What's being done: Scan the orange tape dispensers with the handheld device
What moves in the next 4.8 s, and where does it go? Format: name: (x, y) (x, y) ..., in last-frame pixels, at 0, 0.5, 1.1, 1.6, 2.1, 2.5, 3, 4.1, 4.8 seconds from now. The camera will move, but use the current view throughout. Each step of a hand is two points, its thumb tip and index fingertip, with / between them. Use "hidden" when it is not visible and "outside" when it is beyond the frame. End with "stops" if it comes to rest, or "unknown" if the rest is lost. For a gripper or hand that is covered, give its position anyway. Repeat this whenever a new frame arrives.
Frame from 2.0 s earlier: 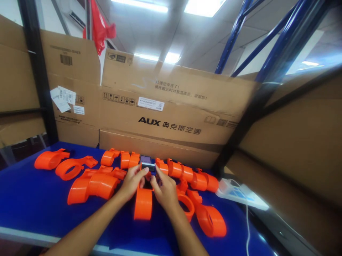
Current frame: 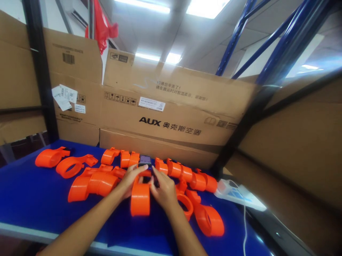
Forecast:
orange tape dispenser: (141, 196) (141, 202) (137, 199) (140, 200) (121, 182) (126, 182) hidden (128, 185) (122, 172)
left hand: (148, 165)/(148, 167) (148, 168)/(148, 172) (147, 167)/(146, 170) (148, 167)/(148, 169) (126, 152)/(132, 161) (129, 154)/(135, 160) unknown
right hand: (154, 177)/(152, 166) (156, 175)/(154, 171) (164, 177)/(163, 178) (152, 175)/(149, 167) (153, 174)/(152, 167) (144, 180)/(143, 176) (156, 167)/(153, 165) (173, 162)/(172, 161) (138, 174)/(135, 175)

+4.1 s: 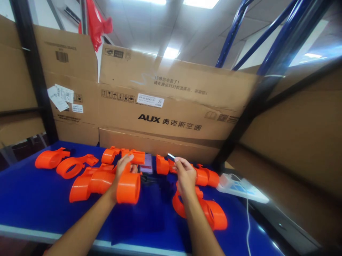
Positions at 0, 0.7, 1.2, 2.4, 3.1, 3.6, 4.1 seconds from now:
orange tape dispenser: (129, 183) (123, 170) (139, 177) (156, 166) (172, 150) (178, 159) hidden
orange tape dispenser: (173, 166) (173, 166) (173, 166) (173, 166) (186, 158) (216, 150) (192, 153)
left hand: (134, 156)/(135, 162) (125, 146)/(134, 155) unknown
right hand: (174, 159)/(173, 158) (139, 172)/(136, 173) (138, 193)/(144, 162) (179, 173)/(176, 153) (184, 165)/(183, 150) (212, 160)/(213, 141) (189, 163)/(187, 142)

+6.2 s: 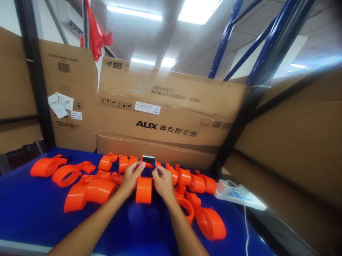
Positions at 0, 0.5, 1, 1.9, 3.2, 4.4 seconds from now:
orange tape dispenser: (144, 186) (140, 185) (135, 179) (145, 194) (141, 196) (136, 196)
left hand: (145, 163)/(147, 164) (140, 160)/(141, 166) (132, 155)/(134, 161) (148, 168)/(149, 168) (146, 166)/(143, 174) (144, 166)/(140, 172)
right hand: (154, 170)/(155, 176) (152, 171)/(152, 174) (156, 178)/(151, 175) (154, 173)/(155, 161) (152, 177)/(150, 163) (163, 180)/(162, 179)

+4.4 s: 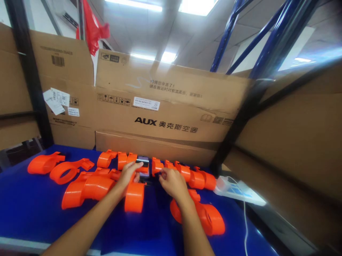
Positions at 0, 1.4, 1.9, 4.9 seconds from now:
orange tape dispenser: (135, 193) (132, 187) (134, 190) (136, 184)
left hand: (142, 162)/(139, 168) (136, 154)/(134, 166) (139, 157)/(137, 166) unknown
right hand: (162, 176)/(162, 176) (147, 178)/(147, 176) (148, 172)/(147, 173) (133, 202)/(134, 171)

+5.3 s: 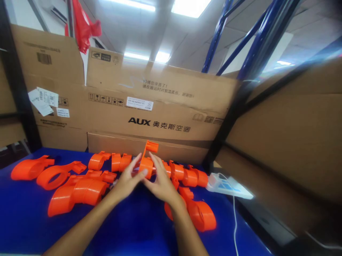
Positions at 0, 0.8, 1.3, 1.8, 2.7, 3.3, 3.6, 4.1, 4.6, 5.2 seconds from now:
orange tape dispenser: (146, 164) (171, 164) (173, 157) (182, 172) (177, 173) stops
orange tape dispenser: (177, 171) (179, 172) (185, 161) (194, 146) (171, 145) (143, 158) (138, 166) (137, 179) (138, 182) (141, 182)
left hand: (144, 168)/(142, 153) (174, 168)/(174, 153) (172, 167)/(172, 147) (182, 177)/(183, 162) (159, 153)/(159, 150) (139, 145)/(141, 147) (138, 152)/(138, 151) (137, 159)/(138, 155) (140, 161)/(140, 158) (140, 161)/(142, 161)
right hand: (143, 179)/(149, 153) (179, 181)/(175, 163) (186, 169)/(185, 153) (195, 159)/(199, 137) (171, 157)/(174, 136) (144, 171)/(139, 149) (146, 160)/(144, 147) (144, 162)/(141, 164) (146, 165)/(144, 167) (148, 165)/(150, 175)

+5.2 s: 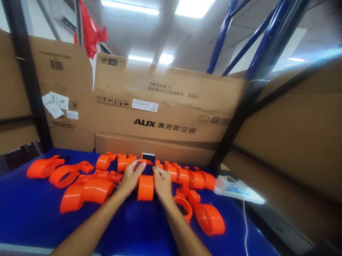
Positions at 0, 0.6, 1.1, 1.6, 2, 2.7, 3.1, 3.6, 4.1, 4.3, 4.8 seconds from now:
orange tape dispenser: (146, 183) (143, 184) (134, 177) (140, 185) (142, 193) (143, 196) (142, 194) (143, 192) (143, 194) (137, 193) (141, 197)
left hand: (145, 163)/(147, 162) (141, 160)/(143, 162) (131, 153)/(135, 158) (142, 162)/(143, 165) (146, 165)/(147, 167) (147, 165)/(146, 169) (146, 163)/(146, 167) (144, 162)/(144, 167) (147, 164)/(146, 170) (144, 163)/(142, 169) (146, 167)/(144, 171)
right hand: (153, 166)/(155, 177) (151, 168)/(149, 172) (152, 175)/(148, 171) (153, 168)/(155, 158) (152, 170)/(153, 161) (153, 172)/(149, 164) (151, 173)/(149, 161) (153, 176)/(150, 162) (152, 178)/(148, 164) (151, 175)/(148, 164) (154, 173)/(152, 163)

